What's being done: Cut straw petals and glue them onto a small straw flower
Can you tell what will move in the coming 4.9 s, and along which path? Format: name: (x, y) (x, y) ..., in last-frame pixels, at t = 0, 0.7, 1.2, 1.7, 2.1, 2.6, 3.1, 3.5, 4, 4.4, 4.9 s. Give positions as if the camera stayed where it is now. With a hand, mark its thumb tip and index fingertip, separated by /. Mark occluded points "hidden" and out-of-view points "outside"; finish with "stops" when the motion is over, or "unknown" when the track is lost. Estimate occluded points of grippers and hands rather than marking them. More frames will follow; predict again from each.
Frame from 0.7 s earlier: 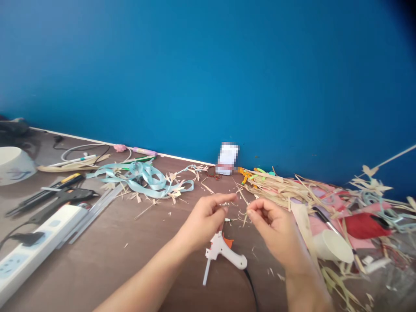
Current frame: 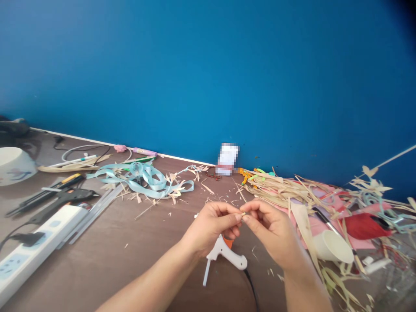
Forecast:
thin straw stem: (242, 215) (242, 218) (243, 220) (241, 218) (242, 220) (246, 260) (275, 280) (264, 278) (251, 288) (237, 296) (225, 264)
left hand: (245, 215)/(244, 220) (247, 219)/(244, 222) (239, 220)/(242, 226) (243, 218)/(240, 224) (245, 221)/(242, 226) (240, 261)/(252, 263) (230, 281)/(237, 287) (269, 282)/(274, 276) (248, 296)/(258, 305) (236, 298)/outside (226, 266)/(229, 271)
right hand: (245, 215)/(242, 214) (248, 216)/(245, 222) (248, 220)/(248, 227) (244, 218)/(236, 216) (251, 218)/(247, 225) (250, 266)/(253, 278) (287, 271)/(286, 290) (269, 276)/(271, 294) (256, 289)/(259, 306) (247, 292)/(247, 309) (268, 207)/(264, 205)

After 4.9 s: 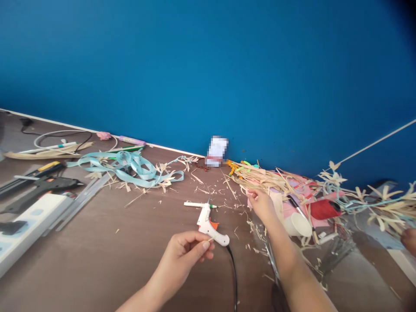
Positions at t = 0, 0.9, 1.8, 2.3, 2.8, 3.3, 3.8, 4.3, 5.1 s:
thin straw stem: (211, 241) (226, 228) (228, 243) (225, 242) (223, 247) (222, 245) (220, 244) (219, 237) (223, 239)
small straw flower petal piece: hidden (231, 222) (230, 233) (228, 233) (226, 235) (221, 235) (219, 234) (216, 229) (218, 232)
left hand: (211, 242)/(213, 246) (228, 235)/(230, 232) (233, 244)/(230, 239) (229, 242)/(225, 245) (226, 244)/(225, 244) (226, 245)/(223, 243) (223, 241)/(221, 243) (220, 234)/(217, 238) (225, 241)/(221, 246)
right hand: (250, 195)/(247, 194) (230, 226)/(230, 230) (232, 238)/(230, 243) (227, 239)/(226, 242) (226, 242)/(225, 247) (225, 244)/(222, 249) (225, 245)/(221, 250) (221, 242)/(220, 248) (226, 243)/(224, 252)

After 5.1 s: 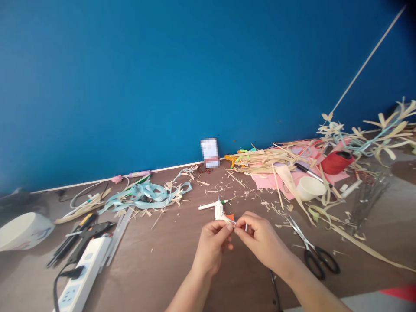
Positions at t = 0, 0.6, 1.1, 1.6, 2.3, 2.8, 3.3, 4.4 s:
black-handled scissors: (309, 247) (309, 247) (316, 253) (265, 263) (261, 258) (262, 260) (292, 242) (285, 234)
thin straw stem: (233, 224) (233, 224) (239, 223) (242, 225) (248, 228) (250, 227) (242, 228) hidden
small straw flower petal piece: (228, 220) (227, 220) (230, 221) (231, 223) (235, 226) (236, 226) (233, 225) (226, 228)
left hand: (234, 225)/(234, 232) (230, 223)/(230, 227) (235, 223)/(236, 227) (237, 224)/(237, 226) (244, 229)/(242, 232) (245, 229)/(244, 233) (238, 227)/(238, 233) (226, 230)/(227, 236)
right hand: (237, 228)/(238, 235) (282, 239)/(285, 238) (326, 266)/(327, 267) (263, 291)/(262, 278) (260, 277)/(260, 272) (260, 273)/(262, 274) (290, 247)/(298, 248) (231, 235)/(232, 241)

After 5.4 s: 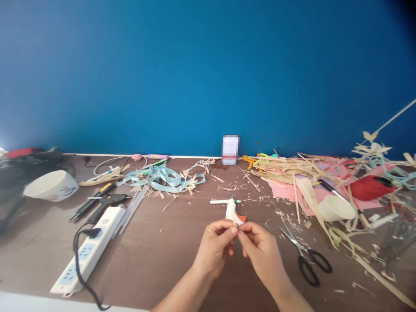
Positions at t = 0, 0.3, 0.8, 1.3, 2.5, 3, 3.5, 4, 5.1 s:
white hot glue gun: (231, 213) (231, 213) (231, 213) (232, 219) (251, 214) (257, 209) (246, 224) (237, 232) (240, 232)
small straw flower petal piece: (236, 224) (236, 222) (235, 217) (209, 191) (217, 200) (217, 198) (219, 202) stops
left hand: (238, 228)/(237, 230) (239, 230)/(238, 229) (239, 224)/(239, 227) (213, 198)/(213, 200) (219, 204)/(219, 205) (219, 204)/(219, 206) (219, 209)/(220, 210) stops
right hand: (236, 230)/(237, 236) (236, 228)/(236, 235) (240, 224)/(239, 224) (246, 230)/(243, 223) (249, 221)/(246, 216) (261, 214)/(250, 218) (243, 234)/(244, 230) (238, 240)/(238, 227) (238, 239)/(239, 230)

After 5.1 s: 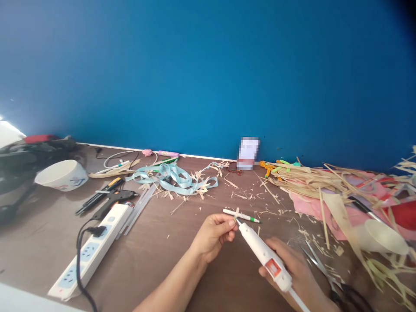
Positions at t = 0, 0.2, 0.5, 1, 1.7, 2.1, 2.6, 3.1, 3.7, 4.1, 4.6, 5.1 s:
white hot glue gun: (264, 254) (264, 256) (268, 257) (263, 256) (265, 257) (263, 261) (258, 262) (261, 238) (245, 242) stops
small straw flower petal piece: (237, 213) (236, 213) (236, 213) (237, 214) (236, 213) (237, 214) (236, 215) (222, 202) (238, 215) (242, 220) stops
left hand: (237, 222)/(237, 225) (236, 221)/(236, 224) (236, 221)/(236, 224) (236, 221)/(236, 226) (236, 221)/(235, 224) (237, 223)/(237, 225) (236, 221)/(236, 225) (225, 210)/(225, 210) (240, 223)/(238, 223) (243, 227)/(242, 228) (245, 229)/(245, 230) (245, 230)/(246, 230)
right hand: (262, 264)/(262, 252) (262, 265)/(262, 254) (265, 266)/(266, 254) (263, 264)/(261, 251) (282, 256)/(264, 245) (279, 259)/(261, 249) (280, 263)/(258, 250) (275, 252)/(264, 233) (250, 233)/(248, 225) (243, 228)/(244, 229) stops

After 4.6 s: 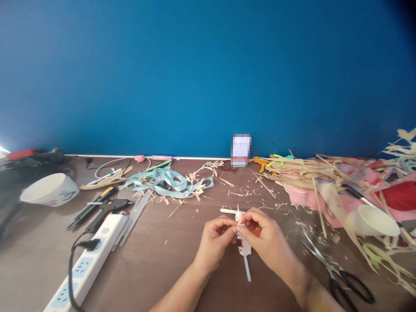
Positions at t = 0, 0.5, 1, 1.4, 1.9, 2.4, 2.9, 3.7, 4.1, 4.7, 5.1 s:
small straw flower petal piece: (239, 220) (239, 220) (232, 216) (231, 216) (235, 218) (237, 220) (254, 223) (274, 227) (250, 210) (240, 209) (247, 217)
small straw petal: hidden hidden hidden hidden hidden hidden hidden hidden hidden (279, 183) (258, 223)
left hand: (240, 228)/(241, 229) (241, 229)/(241, 228) (235, 222)/(235, 222) (235, 224)/(233, 223) (239, 226)/(238, 224) (240, 229)/(240, 223) (232, 218)/(230, 229) (284, 242)/(284, 239) (258, 221)/(257, 223) (245, 218)/(246, 220) (247, 224)/(247, 228)
right hand: (241, 226)/(241, 229) (242, 225)/(242, 228) (238, 226)/(239, 226) (239, 229)/(237, 231) (242, 230)/(240, 235) (245, 230)/(243, 235) (261, 239)/(261, 245) (277, 243)/(277, 253) (291, 202)/(288, 203) (279, 182)/(279, 184) (258, 215)/(257, 214)

